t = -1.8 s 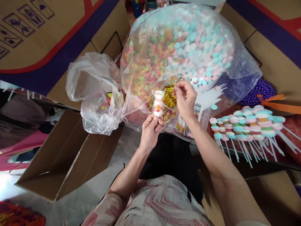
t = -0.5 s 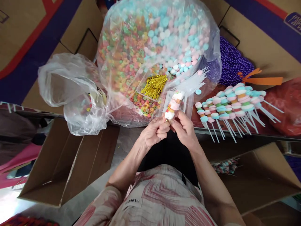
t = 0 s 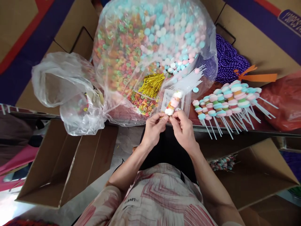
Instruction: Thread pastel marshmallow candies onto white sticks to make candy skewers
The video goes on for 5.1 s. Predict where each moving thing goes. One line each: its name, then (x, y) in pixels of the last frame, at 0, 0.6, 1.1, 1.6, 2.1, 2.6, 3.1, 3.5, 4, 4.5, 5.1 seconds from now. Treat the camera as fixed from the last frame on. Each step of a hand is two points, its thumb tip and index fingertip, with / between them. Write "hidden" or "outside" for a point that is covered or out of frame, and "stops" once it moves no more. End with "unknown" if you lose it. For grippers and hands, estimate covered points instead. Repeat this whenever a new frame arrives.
wrapped marshmallow skewer: (173, 104) (177, 103) (179, 110) (254, 151) hidden hidden hidden hidden hidden hidden hidden
pastel marshmallow skewer: (199, 111) (199, 111) (199, 111) (199, 111) (199, 111) (199, 111) (199, 111) (199, 111) (201, 110) (188, 119) (181, 122)
clear printed candy wrapper: hidden hidden hidden hidden (175, 105) (169, 113) (173, 118) (181, 121) (171, 111) (165, 104) (162, 107)
gold twist tie: (168, 117) (173, 116) (180, 120) (241, 157) hidden hidden hidden hidden hidden hidden hidden
left hand: (170, 116)/(168, 118) (177, 116)/(176, 119) (181, 118)/(177, 130) (180, 111)/(178, 106) (176, 102)/(174, 100) (176, 113)/(170, 114) (173, 112)/(168, 116) (176, 109)/(169, 117) (161, 99)/(160, 107) (156, 95)/(155, 104) (155, 97)/(154, 106)
right hand: (172, 117)/(172, 121) (177, 119)/(173, 121) (186, 124)/(181, 126) (234, 155)/(232, 159) (205, 135)/(202, 134) (177, 115)/(177, 119) (187, 118)/(186, 132) (203, 119)/(197, 132) (207, 122)/(203, 121) (201, 132)/(198, 131) (197, 134)/(194, 133)

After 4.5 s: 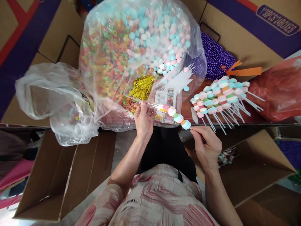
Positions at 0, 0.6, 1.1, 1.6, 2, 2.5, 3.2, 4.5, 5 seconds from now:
pastel marshmallow skewer: (179, 119) (173, 122) (169, 119) (167, 119) (162, 117) (155, 109) (135, 104) (124, 96) (147, 101)
clear printed candy wrapper: (154, 106) (152, 109) (154, 110) (154, 111) (156, 113) (154, 108) (135, 104) (123, 96) (147, 101)
gold twist tie: hidden hidden hidden hidden hidden hidden hidden (139, 82) (141, 114)
left hand: (144, 98)/(146, 107) (144, 100)/(144, 109) (147, 103)/(149, 108) (144, 103)/(146, 109) (155, 106)/(155, 108) (156, 107)/(158, 109) (148, 115)/(152, 115) (125, 104)/(126, 110) (144, 113)/(141, 114)
right hand: (192, 131)/(189, 130) (188, 133)/(185, 132) (182, 129)/(180, 131) (180, 129)/(178, 132) (175, 127)/(173, 130) (171, 132)/(171, 137) (152, 125)/(154, 128) (139, 82)/(136, 86) (139, 113)/(147, 117)

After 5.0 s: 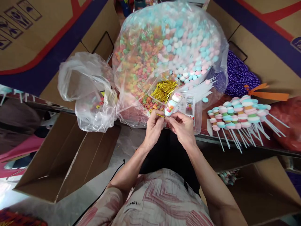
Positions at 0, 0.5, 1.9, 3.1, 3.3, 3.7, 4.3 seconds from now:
pastel marshmallow skewer: (172, 105) (180, 109) (189, 111) (226, 140) (272, 182) hidden hidden
clear printed candy wrapper: (172, 105) (180, 109) (190, 109) (226, 138) (273, 182) hidden hidden
gold twist tie: (163, 116) (172, 120) (185, 124) (224, 153) (260, 182) hidden hidden
left hand: (167, 116)/(162, 117) (173, 117)/(168, 122) (188, 124)/(181, 126) (210, 135)/(204, 138) (188, 116)/(187, 111) (187, 110)/(188, 109) (195, 119)/(187, 119)
right hand: (164, 115)/(168, 121) (173, 120)/(175, 125) (187, 127)/(182, 127) (226, 160)/(221, 161) (250, 178)/(245, 179) (233, 154)/(228, 152) (191, 120)/(190, 127)

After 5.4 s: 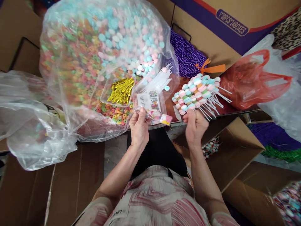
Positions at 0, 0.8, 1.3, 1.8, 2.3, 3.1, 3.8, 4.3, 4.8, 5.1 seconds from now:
pastel marshmallow skewer: (179, 106) (169, 117) (159, 121) (154, 120) (152, 121) (148, 120) (145, 121) (145, 119) (143, 119) (142, 120)
clear printed candy wrapper: (156, 116) (144, 109) (139, 113) (138, 113) (137, 114) (135, 112) (133, 111) (134, 109) (133, 108) (132, 107)
left hand: (144, 107)/(144, 114) (125, 99)/(130, 106) (125, 105)/(131, 109) (122, 106)/(127, 108) (133, 108)/(134, 112) (132, 108)/(135, 111) (133, 110)/(136, 112) (136, 111)/(139, 115) (134, 109)/(137, 113) (135, 108)/(139, 114)
right hand: (189, 110)/(184, 118) (182, 128)/(178, 128) (173, 129)/(170, 130) (167, 128)/(165, 131) (165, 128)/(163, 131) (161, 130)/(158, 133) (156, 132)/(154, 137) (154, 130)/(153, 134) (150, 133)/(144, 120) (149, 134)/(142, 121)

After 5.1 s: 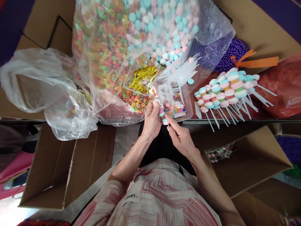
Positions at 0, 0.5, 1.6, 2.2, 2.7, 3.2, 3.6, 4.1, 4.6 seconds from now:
pastel marshmallow skewer: (162, 112) (164, 111) (166, 113) (167, 108) (170, 106) (170, 107) (169, 108) (165, 109) (161, 110)
clear printed candy wrapper: (156, 98) (160, 98) (160, 101) (162, 97) (166, 95) (166, 95) (163, 94) (159, 99) (154, 99)
left hand: (160, 99)/(161, 106) (172, 105)/(169, 109) (163, 98)/(163, 104) (161, 102)/(161, 104) (167, 108)/(166, 107) (166, 106)/(165, 107) (162, 109)/(162, 111) (164, 117)/(163, 120) (153, 103)/(156, 104)
right hand: (168, 128)/(163, 113) (170, 125)/(166, 112) (174, 122)/(169, 115) (173, 120)/(169, 113) (173, 119)/(169, 113) (173, 119)/(169, 113) (175, 120)/(170, 114) (171, 122)/(166, 115) (168, 122)/(165, 115)

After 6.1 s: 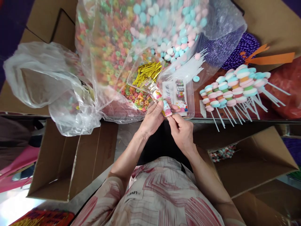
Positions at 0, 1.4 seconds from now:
pastel marshmallow skewer: (162, 104) (140, 93)
clear printed candy wrapper: (159, 98) (139, 91)
left hand: (165, 99)/(171, 105) (152, 103)/(161, 102)
right hand: (169, 117)/(168, 124) (155, 112)/(156, 120)

